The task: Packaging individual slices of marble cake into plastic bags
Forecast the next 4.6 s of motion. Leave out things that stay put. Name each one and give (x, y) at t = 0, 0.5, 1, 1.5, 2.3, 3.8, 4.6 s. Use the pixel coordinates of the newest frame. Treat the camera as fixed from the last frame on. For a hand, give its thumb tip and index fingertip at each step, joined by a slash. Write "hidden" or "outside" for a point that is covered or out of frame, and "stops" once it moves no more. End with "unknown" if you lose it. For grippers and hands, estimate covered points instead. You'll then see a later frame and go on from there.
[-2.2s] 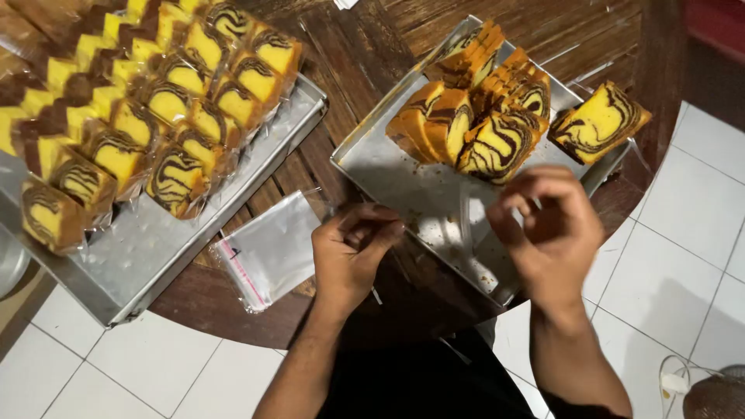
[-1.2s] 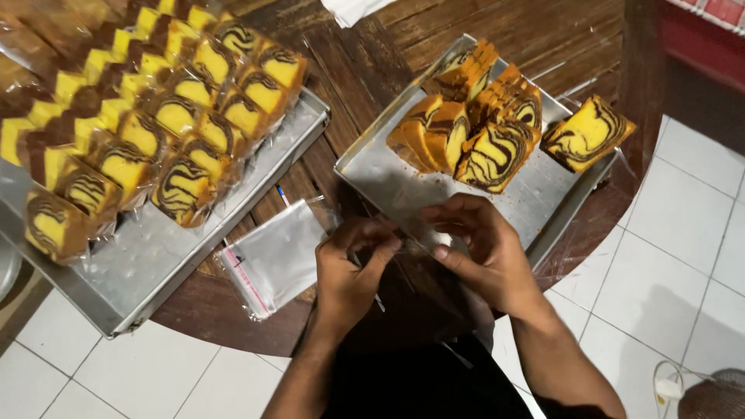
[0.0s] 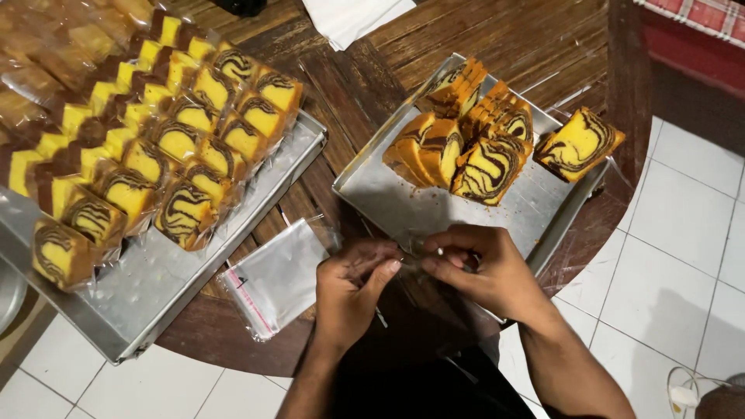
clear plastic bag: (413, 258) (413, 261) (418, 262) (417, 266) (404, 257) (410, 274) (409, 305)
left hand: (396, 261)/(397, 254) (395, 264)/(396, 245) (400, 266)/(405, 235) (397, 271)/(408, 238) (347, 285)/(387, 215) (374, 259)/(394, 210) (389, 279)/(430, 253)
right hand: (424, 264)/(423, 253) (423, 274)/(419, 257) (447, 291)/(427, 283) (461, 305)/(407, 258) (475, 281)/(417, 232) (497, 341)/(424, 273) (445, 272)/(442, 233)

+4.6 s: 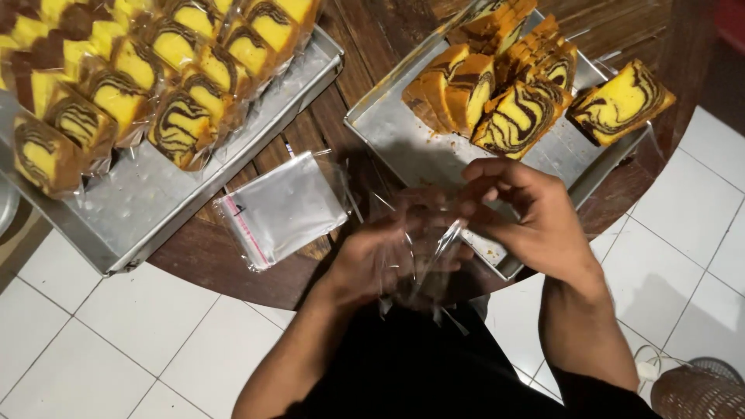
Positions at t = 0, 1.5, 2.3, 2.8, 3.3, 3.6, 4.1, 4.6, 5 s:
clear plastic bag: (419, 250) (392, 210) (445, 226) (418, 222) (433, 223) (432, 215) (412, 213) (376, 193) (395, 213)
left hand: (404, 220)/(448, 200) (359, 241)/(369, 168) (402, 240)/(410, 182) (390, 227)/(403, 201) (395, 237)/(385, 174) (394, 221)/(396, 174) (391, 205)/(398, 161) (352, 184)/(361, 140) (368, 178)/(364, 164)
right hand: (462, 221)/(465, 179) (447, 262)/(426, 242) (479, 258)/(430, 207) (443, 295)/(416, 209) (479, 272)/(408, 204) (476, 263)/(423, 198) (489, 265)/(424, 197) (607, 292)/(500, 242) (575, 205)/(566, 194)

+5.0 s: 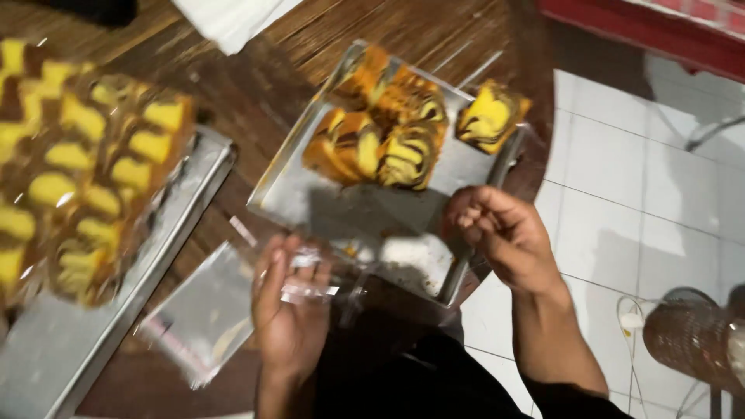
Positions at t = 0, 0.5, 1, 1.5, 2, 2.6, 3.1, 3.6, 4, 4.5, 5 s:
clear plastic bag: (320, 279) (279, 276) (291, 288) (332, 268) (365, 248) (368, 245) (346, 243) (336, 264) (318, 286) (336, 282) (337, 298)
left hand: (281, 257)/(276, 241) (249, 260)/(247, 245) (258, 260)/(269, 245) (300, 258)/(299, 242) (332, 242)/(326, 223) (352, 251)/(349, 216) (334, 284)/(334, 230) (313, 290)/(293, 206) (280, 265)/(296, 222) (258, 252)/(293, 221) (256, 259)/(291, 234)
right hand: (467, 228)/(458, 219) (374, 322)/(361, 298) (350, 373)/(342, 311) (373, 295)/(391, 251) (410, 269)/(398, 256) (387, 265)/(370, 247) (407, 265)/(356, 229) (408, 279)/(378, 275) (419, 338)/(349, 293) (368, 197)/(366, 126) (353, 181)/(351, 98)

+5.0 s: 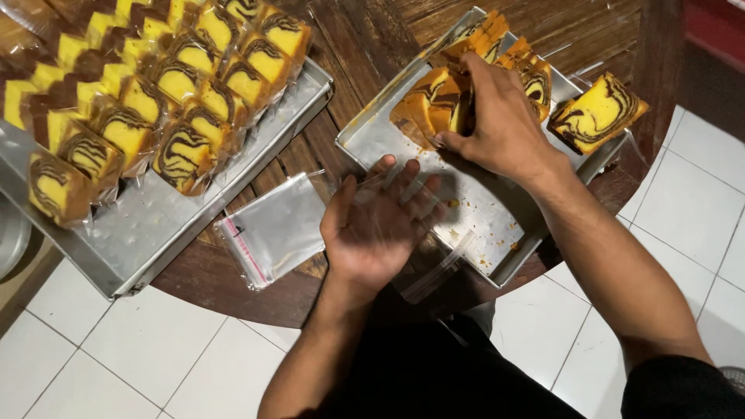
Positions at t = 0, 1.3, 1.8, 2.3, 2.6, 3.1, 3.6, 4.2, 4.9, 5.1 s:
clear plastic bag: (413, 235) (370, 198) (385, 199) (381, 201) (384, 204) (385, 208) (396, 207) (404, 199) (397, 199) (396, 199)
marble cake slice: (454, 105) (508, 157) (480, 227) (454, 223) (456, 223) (455, 227) (449, 225) (439, 213) (433, 204) (433, 204)
left hand: (350, 179)/(388, 165) (295, 143)/(341, 129) (303, 147)/(336, 127) (321, 176)/(341, 139) (328, 178)/(343, 142) (339, 188)/(350, 143) (362, 192)/(354, 139) (360, 192)/(366, 138) (410, 194)/(386, 149) (416, 196)/(384, 148)
right hand: (442, 140)/(466, 57) (542, 170)/(514, 103) (497, 263)/(479, 168) (457, 266)/(454, 172) (450, 263)/(447, 162) (448, 267)/(434, 175) (443, 259)/(451, 186) (430, 239)/(458, 186) (417, 232)/(455, 188) (421, 231)/(457, 190)

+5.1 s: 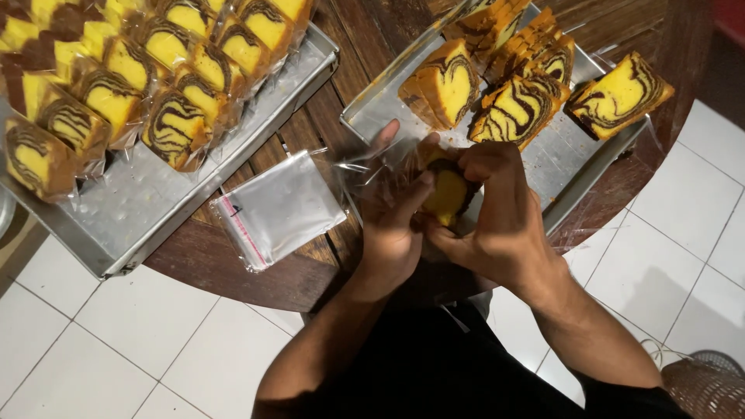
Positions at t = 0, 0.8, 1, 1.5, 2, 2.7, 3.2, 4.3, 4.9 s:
marble cake slice: (443, 189) (449, 186) (448, 184) (449, 180) (440, 178) (439, 176) (436, 175) (439, 184) (426, 176)
left hand: (430, 181)/(395, 127) (423, 183)/(390, 123) (428, 182)/(395, 125) (412, 176)/(409, 138) (414, 175)/(408, 140) (415, 177)/(414, 141) (414, 176)/(425, 148) (417, 176)/(438, 156) (410, 176)/(425, 144)
right hand: (432, 218)/(474, 175) (439, 213)/(487, 172) (437, 216)/(487, 186) (438, 209)/(492, 179) (432, 210)/(477, 166) (421, 211)/(484, 172) (427, 215)/(474, 173) (444, 233)/(455, 173) (437, 221)/(443, 158)

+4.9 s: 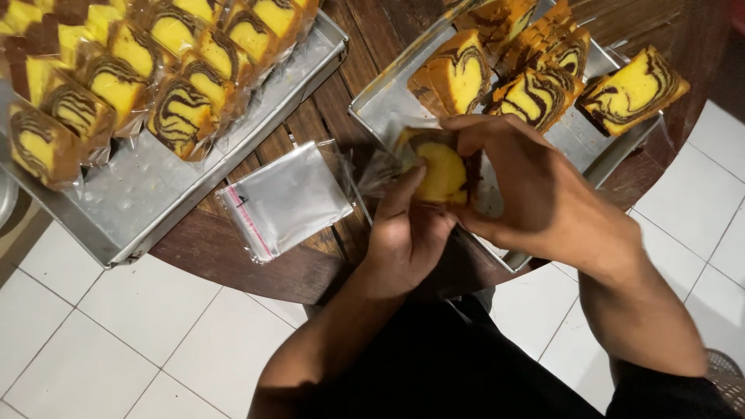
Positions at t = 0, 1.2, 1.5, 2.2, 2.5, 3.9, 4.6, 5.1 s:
clear plastic bag: (419, 171) (402, 163) (406, 165) (441, 192) (410, 199) (392, 205) (407, 265) (418, 304)
marble cake slice: (439, 169) (406, 159) (413, 160) (443, 200) (409, 202) (382, 207) (405, 274) (415, 316)
left hand: (422, 169)/(437, 136) (405, 160)/(408, 125) (401, 160)/(408, 136) (374, 238)/(375, 220) (388, 193)/(382, 165) (362, 183)/(353, 175) (421, 226)/(426, 214) (454, 284)/(458, 266)
right hand: (449, 215)/(458, 151) (414, 212)/(436, 149) (500, 193)/(506, 174) (456, 172)/(448, 185) (462, 178)/(445, 179) (433, 221)/(436, 216) (463, 237)/(451, 197) (458, 284)/(445, 272)

